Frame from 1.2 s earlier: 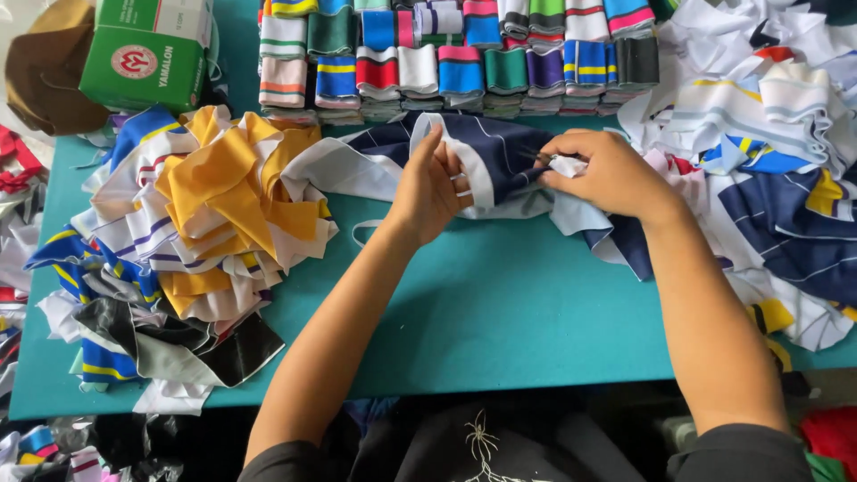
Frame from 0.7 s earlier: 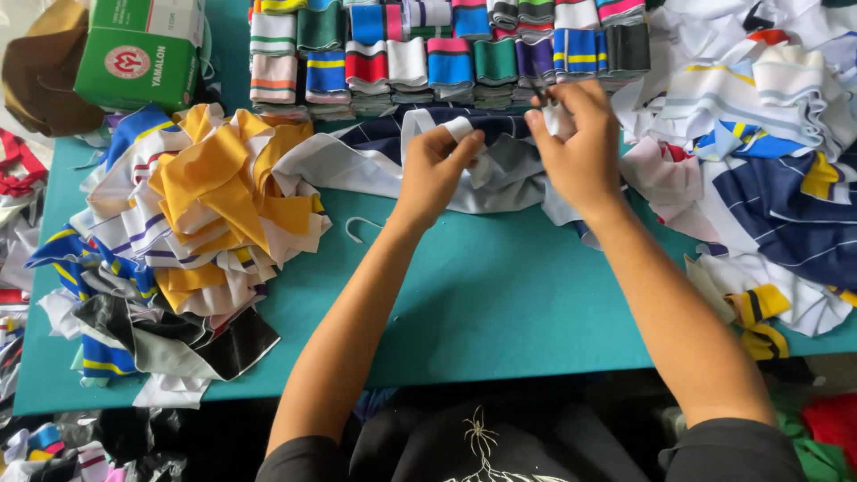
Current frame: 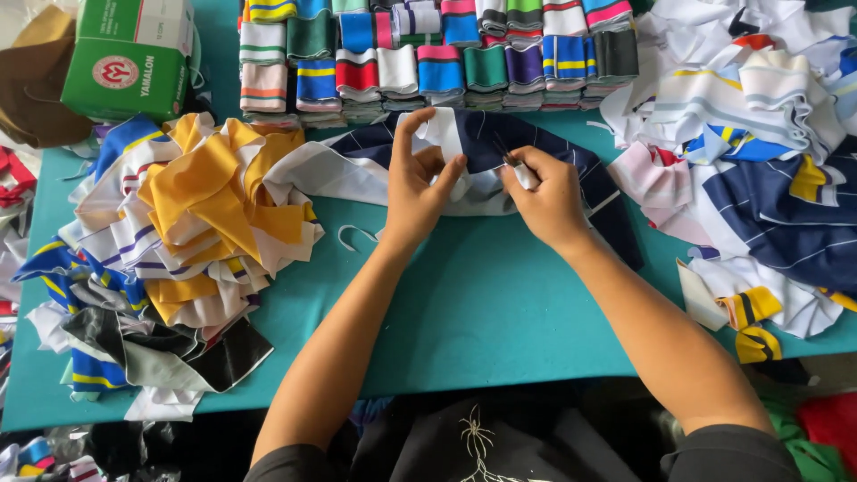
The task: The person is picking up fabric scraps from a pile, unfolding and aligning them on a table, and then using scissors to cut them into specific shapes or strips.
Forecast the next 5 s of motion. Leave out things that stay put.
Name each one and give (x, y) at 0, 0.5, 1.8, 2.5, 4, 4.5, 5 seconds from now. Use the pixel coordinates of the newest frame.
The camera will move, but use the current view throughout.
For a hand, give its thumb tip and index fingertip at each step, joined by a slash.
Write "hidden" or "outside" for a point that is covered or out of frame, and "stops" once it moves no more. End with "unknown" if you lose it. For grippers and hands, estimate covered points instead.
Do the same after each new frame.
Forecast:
navy pinstriped fabric with white edge: (471, 161) (470, 162) (480, 159) (485, 157) (493, 160) (496, 163) (500, 165)
small white-handled snips: (518, 169) (512, 177) (497, 181) (501, 186) (510, 190) (513, 194) (518, 196)
left hand: (461, 157)/(432, 112) (463, 147)/(455, 112) (482, 158)/(465, 103) (490, 169)/(475, 110) (499, 182)/(481, 111) (503, 187)/(484, 111) (512, 200)/(491, 114)
right hand: (502, 167)/(501, 165) (513, 178)/(495, 176) (509, 167)/(483, 186) (515, 165)/(496, 194) (520, 163)/(506, 191) (521, 164)/(511, 195) (526, 159)/(513, 192)

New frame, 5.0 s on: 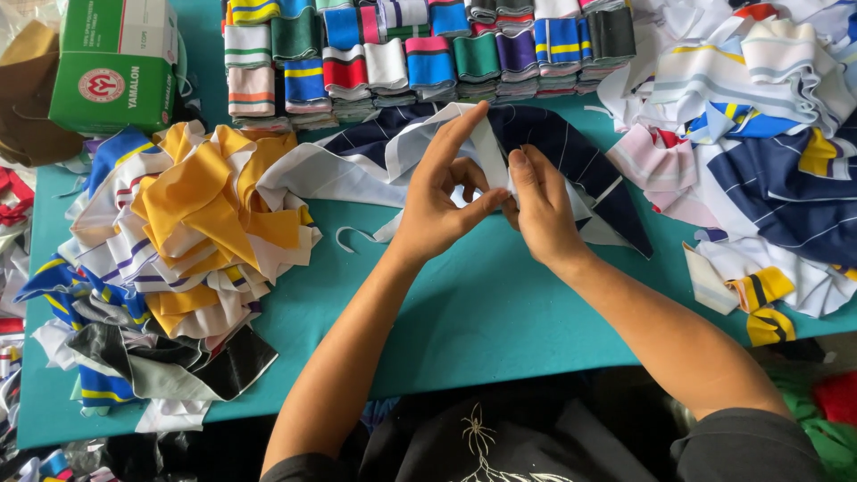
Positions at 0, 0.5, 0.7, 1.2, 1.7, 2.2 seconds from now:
left hand: (506, 192)/(480, 104) (507, 195)/(481, 105) (508, 200)/(490, 110) (510, 202)/(489, 110) (513, 212)/(498, 113) (512, 213)/(496, 115)

